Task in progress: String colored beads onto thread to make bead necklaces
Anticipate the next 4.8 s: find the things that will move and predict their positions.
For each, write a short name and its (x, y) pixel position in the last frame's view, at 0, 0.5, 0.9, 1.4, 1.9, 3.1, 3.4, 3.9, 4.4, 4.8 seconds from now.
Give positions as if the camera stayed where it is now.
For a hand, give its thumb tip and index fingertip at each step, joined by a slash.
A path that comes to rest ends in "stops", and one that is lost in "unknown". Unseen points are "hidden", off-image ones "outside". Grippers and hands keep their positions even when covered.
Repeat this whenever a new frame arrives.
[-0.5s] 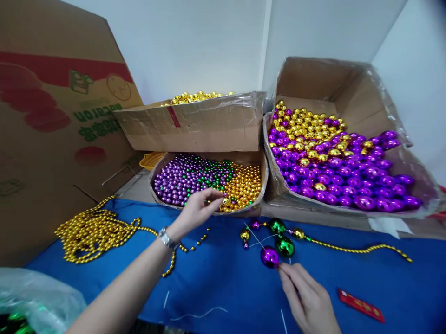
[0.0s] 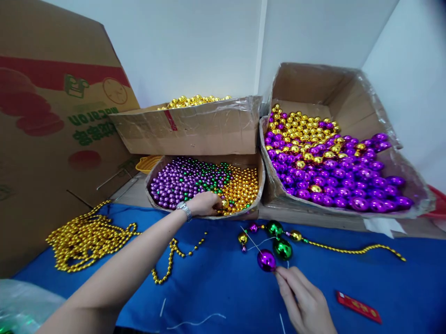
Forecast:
long beading needle: (254, 244) (252, 243) (251, 240) (253, 239) (258, 236) (254, 241) (254, 238) (257, 246) (258, 251) (258, 252)
small green bead: hidden hidden (230, 199) (240, 216) (262, 241) (255, 243) (256, 241) (256, 247) (257, 250) (258, 252)
large gold bead: (225, 204) (225, 204) hidden hidden hidden (239, 210) (242, 214) (247, 229) (248, 237) (250, 240)
left hand: (217, 212)/(219, 212) (209, 210)/(210, 209) (228, 200)/(232, 199) (239, 215)/(241, 212) (229, 195)/(230, 192) (240, 209)/(240, 202) (246, 219)/(244, 207) (250, 234)/(247, 219) (252, 245)/(248, 226) (254, 246)/(251, 228)
right hand: (282, 281)/(272, 274) (279, 282)/(270, 275) (278, 278)/(268, 271) (279, 275)/(270, 272) (284, 274)/(274, 267) (280, 277)/(271, 275) (280, 277)/(272, 275) (281, 282)/(271, 275) (278, 284)/(269, 278) (277, 273)/(272, 259)

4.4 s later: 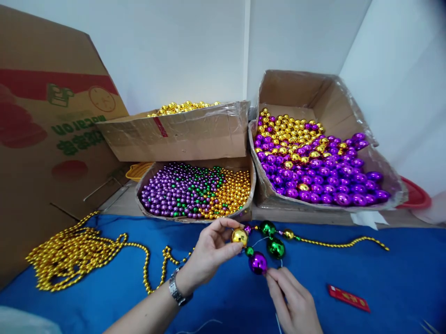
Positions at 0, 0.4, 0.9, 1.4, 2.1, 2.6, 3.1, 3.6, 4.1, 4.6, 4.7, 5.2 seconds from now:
long beading needle: (251, 252) (250, 252) (255, 248) (248, 243) (247, 242) (248, 251) (246, 252) (286, 167) outside outside outside (360, 204)
large purple bead: (259, 263) (257, 265) (266, 265) (263, 260) (263, 258) (259, 262) (260, 274) (239, 272) (226, 270) (215, 269) stops
small green bead: (250, 251) (251, 253) (259, 253) (254, 249) (253, 247) (250, 254) hidden hidden hidden (228, 273) stops
large gold bead: (240, 238) (241, 241) (249, 242) (242, 239) (241, 237) (239, 243) (249, 273) (284, 278) (262, 256) (237, 269) stops
small purple bead: hidden hidden hidden (222, 200) (227, 221) (232, 234) (249, 247) (291, 281) (270, 252) (254, 276) stops
partly strung bead necklace: (268, 229) (268, 229) (268, 229) (268, 229) (268, 229) (268, 229) (268, 229) (271, 231) (269, 230) (273, 245) stops
left hand: (243, 246)/(239, 228) (244, 247)/(242, 229) (212, 206)/(211, 206) (220, 202)/(223, 200) (226, 221)/(229, 215) (234, 236)/(233, 230) (246, 238)/(247, 241) (260, 221)/(273, 212) (272, 267)/(272, 259) unknown
right hand: (270, 283)/(262, 278) (269, 272)/(265, 259) (277, 269)/(273, 255) (274, 267)/(271, 253) (275, 264)/(272, 251) (270, 270)/(268, 256) (273, 264)/(264, 250) (296, 230)/(279, 234) outside/(434, 182) outside outside/(436, 228) (351, 239)/(334, 233)

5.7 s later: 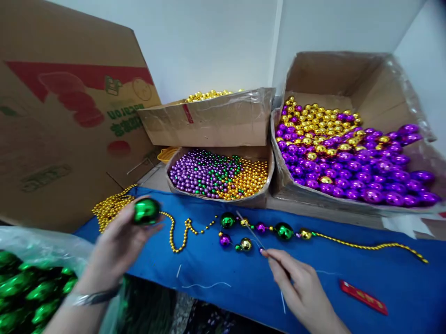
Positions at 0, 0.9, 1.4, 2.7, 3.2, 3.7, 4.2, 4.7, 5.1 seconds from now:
long beading needle: (250, 231) (246, 250) (255, 253) (254, 233) (260, 230) (261, 217) (262, 223) (284, 216) (303, 209)
extra-large green bead: (146, 212) (219, 220) (230, 222) (264, 249) (271, 247) (272, 237) (272, 240) (285, 251) (308, 260)
small gold bead: hidden hidden hidden hidden hidden (245, 193) (252, 204) (281, 245) hidden
left hand: (146, 207)/(167, 199) (215, 212)/(221, 207) (223, 217)/(227, 212) (236, 217)/(238, 204) (245, 186)/(242, 188) (245, 191)/(251, 192) (251, 200)/(257, 202) (283, 232)/(281, 238) (325, 166)/(328, 181)
right hand: (272, 265)/(263, 255) (271, 280)/(259, 273) (275, 282)/(264, 273) (278, 272)/(269, 266) (285, 270)/(277, 265) (288, 260)/(279, 257) (289, 263)/(281, 262) (301, 259)/(293, 254) (312, 237)/(298, 229)

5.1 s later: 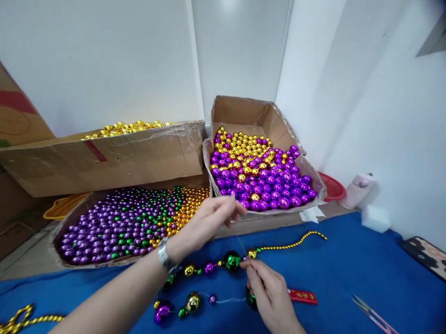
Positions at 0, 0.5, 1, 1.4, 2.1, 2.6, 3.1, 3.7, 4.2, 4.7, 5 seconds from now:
long beading needle: (240, 241) (240, 246) (220, 278) (216, 285) (214, 286) (213, 287) (217, 292) (216, 293) (216, 269) (219, 267) (217, 265)
large purple bead: hidden hidden (200, 247) (194, 255) (190, 258) (188, 259) (193, 266) (192, 275) (226, 288) (231, 284) (227, 283)
left hand: (238, 202)/(246, 212) (243, 192)/(244, 184) (195, 242)/(199, 237) (190, 249)/(188, 246) (190, 254)/(184, 250) (189, 258)/(182, 252) (199, 266)/(189, 256) (203, 280)/(184, 260) (174, 227)/(177, 225) (171, 227)/(170, 224) (171, 230)/(169, 226)
right hand: (249, 272)/(238, 267) (251, 277)/(240, 272) (243, 315)/(231, 300) (241, 323)/(227, 308) (240, 328)/(227, 311) (240, 330)/(225, 314) (237, 326)/(224, 312) (233, 319)/(222, 305) (238, 312)/(229, 304) (240, 310)/(232, 299) (238, 303)/(230, 300)

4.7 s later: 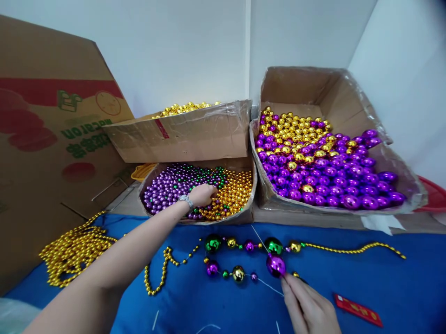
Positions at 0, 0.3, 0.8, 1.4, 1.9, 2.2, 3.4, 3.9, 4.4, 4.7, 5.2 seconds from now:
long beading needle: (264, 246) (263, 244) (262, 244) (261, 243) (258, 244) (255, 246) (268, 234) (282, 232) (295, 230) (285, 224) (279, 233)
large purple bead: (277, 265) (273, 263) (273, 262) (272, 262) (269, 263) (267, 265) (283, 256) (296, 253) (309, 251) (302, 248) (293, 255)
small green bead: hidden hidden hidden hidden (206, 204) (211, 195) hidden hidden (299, 235) (290, 231) (281, 237)
large gold bead: hidden hidden hidden hidden hidden hidden hidden hidden (301, 153) (276, 186) (267, 204)
left hand: (216, 200)/(215, 197) (215, 202)/(213, 199) (215, 203)/(213, 199) (214, 202)/(217, 203) (197, 208)/(200, 211) (210, 204)/(213, 202) (274, 206)/(280, 204) (291, 155)/(296, 153) (307, 161)/(306, 154) (274, 183)/(280, 186) (264, 198)/(272, 201)
right hand: (287, 292)/(277, 278) (287, 286)/(276, 279) (285, 284)/(274, 276) (284, 285)/(274, 275) (279, 284)/(269, 275) (279, 287)/(269, 282) (295, 275)/(285, 278) unknown

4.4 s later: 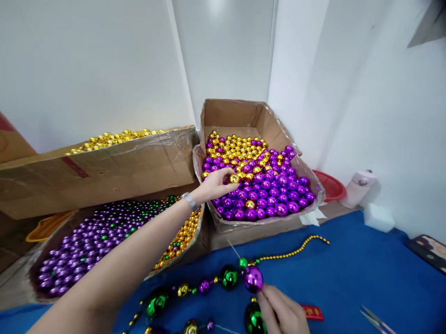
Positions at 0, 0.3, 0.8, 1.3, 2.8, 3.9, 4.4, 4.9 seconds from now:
long beading needle: (240, 259) (230, 255) (224, 269) (227, 276) (206, 296) (233, 290) hidden hidden
large purple bead: (253, 279) (245, 280) (238, 292) (237, 291) (226, 320) (255, 299) hidden hidden
small green bead: (243, 263) (235, 262) (227, 273) (225, 274) (216, 304) (243, 287) hidden hidden
large gold bead: (234, 179) (211, 220) (203, 242) (208, 265) (203, 293) (228, 279) outside hidden
small purple bead: hidden hidden hidden hidden (161, 244) (206, 275) hidden hidden
left hand: (239, 186)/(239, 179) (208, 217)/(217, 217) (198, 237)/(210, 237) (209, 267)/(215, 253) (159, 245)/(166, 238) (203, 277)/(209, 264) outside outside
right hand: (263, 296)/(253, 292) (255, 303)/(244, 296) (249, 315)/(239, 308) (246, 313)/(240, 303) (234, 320)/(232, 296) (265, 307)/(262, 282) outside/(268, 333) outside

